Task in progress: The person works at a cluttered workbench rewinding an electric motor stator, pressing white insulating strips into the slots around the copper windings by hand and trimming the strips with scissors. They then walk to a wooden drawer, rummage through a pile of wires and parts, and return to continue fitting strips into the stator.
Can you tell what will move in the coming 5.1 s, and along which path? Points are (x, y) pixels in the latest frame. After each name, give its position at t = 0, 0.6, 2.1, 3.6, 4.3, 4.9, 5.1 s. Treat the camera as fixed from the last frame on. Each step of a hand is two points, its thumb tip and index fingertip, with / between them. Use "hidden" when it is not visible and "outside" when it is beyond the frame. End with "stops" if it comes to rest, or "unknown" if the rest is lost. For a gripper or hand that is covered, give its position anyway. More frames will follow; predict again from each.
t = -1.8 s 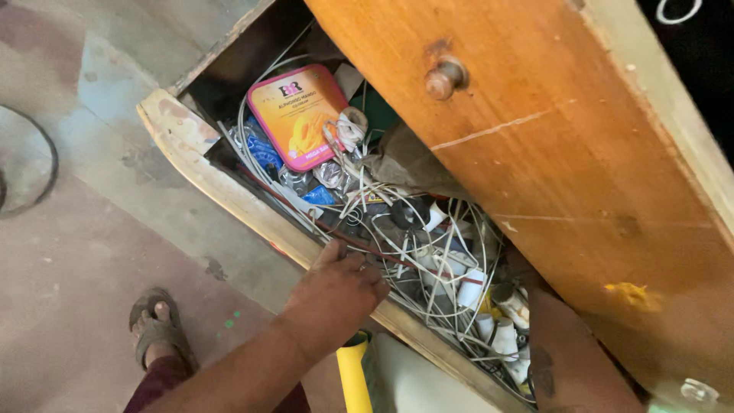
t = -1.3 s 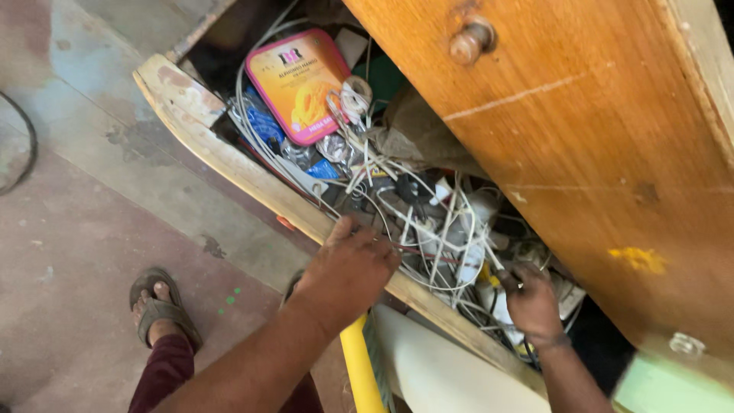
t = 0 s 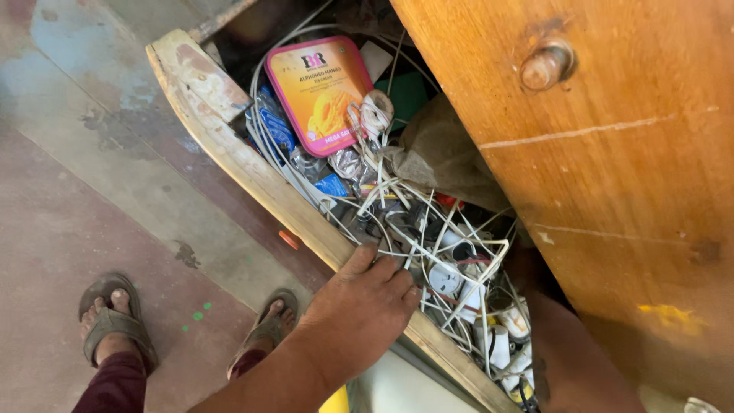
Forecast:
pink and orange ice cream box: (321, 94) (321, 94) (321, 94) (364, 103) (369, 95) stops
tangle of white wires and sleeves: (442, 247) (424, 230) (401, 228) (404, 213) (404, 213) (399, 235) (419, 239)
left hand: (395, 312)/(399, 298) (413, 305)/(406, 299) (415, 315)/(412, 302) (390, 301)/(383, 294) (363, 323)/(363, 308) (363, 354)/(376, 301) (384, 324)/(385, 269)
right hand: (506, 236)/(514, 225) (459, 231)/(467, 202) (396, 184)/(401, 178) (339, 172)/(303, 131) (257, 174)/(260, 171) (424, 239)/(423, 228) (467, 308)/(467, 300)

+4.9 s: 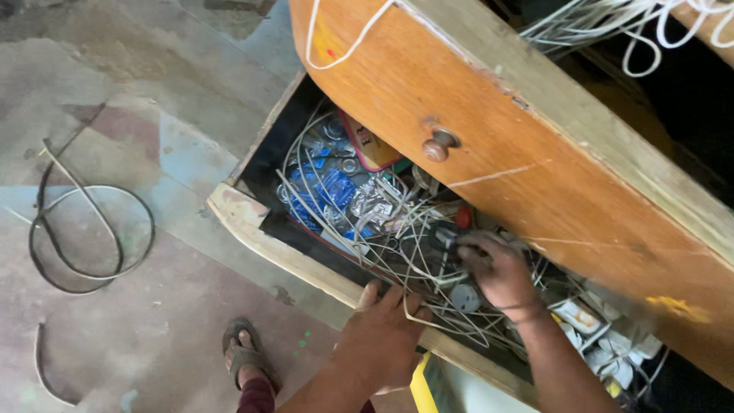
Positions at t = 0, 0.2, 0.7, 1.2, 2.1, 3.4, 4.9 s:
cream insulating sleeve: hidden (417, 261) (487, 311) hidden hidden (452, 317) (466, 300)
left hand: (421, 364)/(425, 315) (432, 336)/(427, 286) (338, 134)/(339, 130) (282, 187)/(273, 176) (384, 292)/(393, 281) (459, 318)/(476, 319) (481, 305)/(491, 287)
right hand: (464, 250)/(462, 240) (531, 308)/(532, 300) (512, 356)/(503, 343) (446, 328)/(439, 306) (492, 352)/(480, 340) (514, 328)/(504, 335) (488, 330)/(483, 323)

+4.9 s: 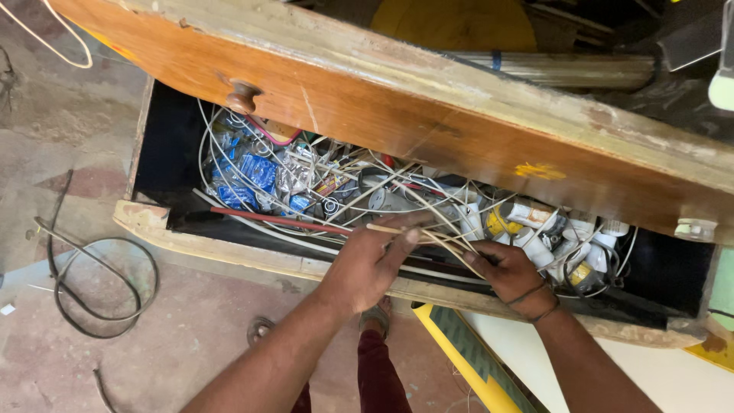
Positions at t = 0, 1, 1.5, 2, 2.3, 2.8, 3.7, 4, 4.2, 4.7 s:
cream insulating sleeve: (427, 235) outside outside outside outside hidden hidden hidden hidden hidden
left hand: (416, 234)/(428, 214) outside outside outside outside unknown
right hand: (467, 257)/(464, 252) outside unknown

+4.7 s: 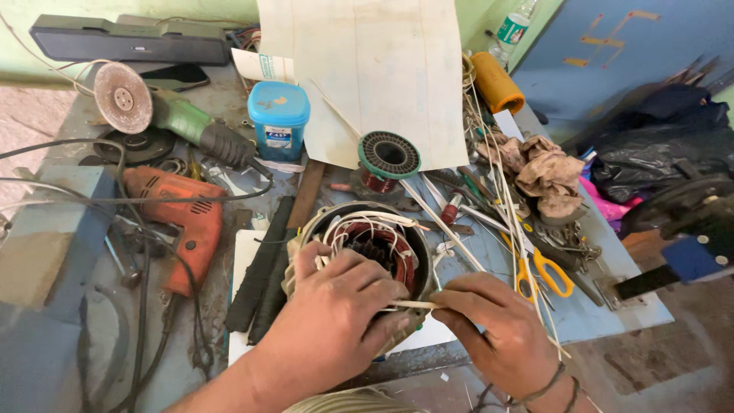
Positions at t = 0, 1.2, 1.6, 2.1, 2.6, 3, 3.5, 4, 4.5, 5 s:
cream insulating sleeve: (422, 305) (401, 247) (426, 245) (430, 241) (428, 229) (457, 247) (420, 242) (429, 238) (423, 234) (421, 226)
yellow-handled scissors: (532, 259) (544, 239) (507, 363) (421, 344) (486, 291) (500, 296) (540, 311) stops
electric motor stator: (365, 275) (365, 275) (365, 275) (365, 275) (365, 275) (365, 275) (353, 295) (360, 288) stops
left hand: (397, 317)/(396, 297) (326, 299)/(342, 296) (364, 289)/(382, 282) (380, 282)/(400, 268) (387, 258)/(395, 250) (441, 250)/(450, 230) (394, 241)/(399, 236) (406, 239)/(415, 233) (406, 236)/(418, 227) (409, 232)/(418, 225)
right hand: (433, 312)/(433, 291) (543, 270)/(543, 236) (502, 349)/(498, 324) (418, 374)/(413, 357) (466, 329)/(489, 290) (466, 261)/(470, 244) (432, 259)/(437, 245) (443, 249)/(447, 237) (433, 246)/(435, 229) (433, 238)/(432, 223)

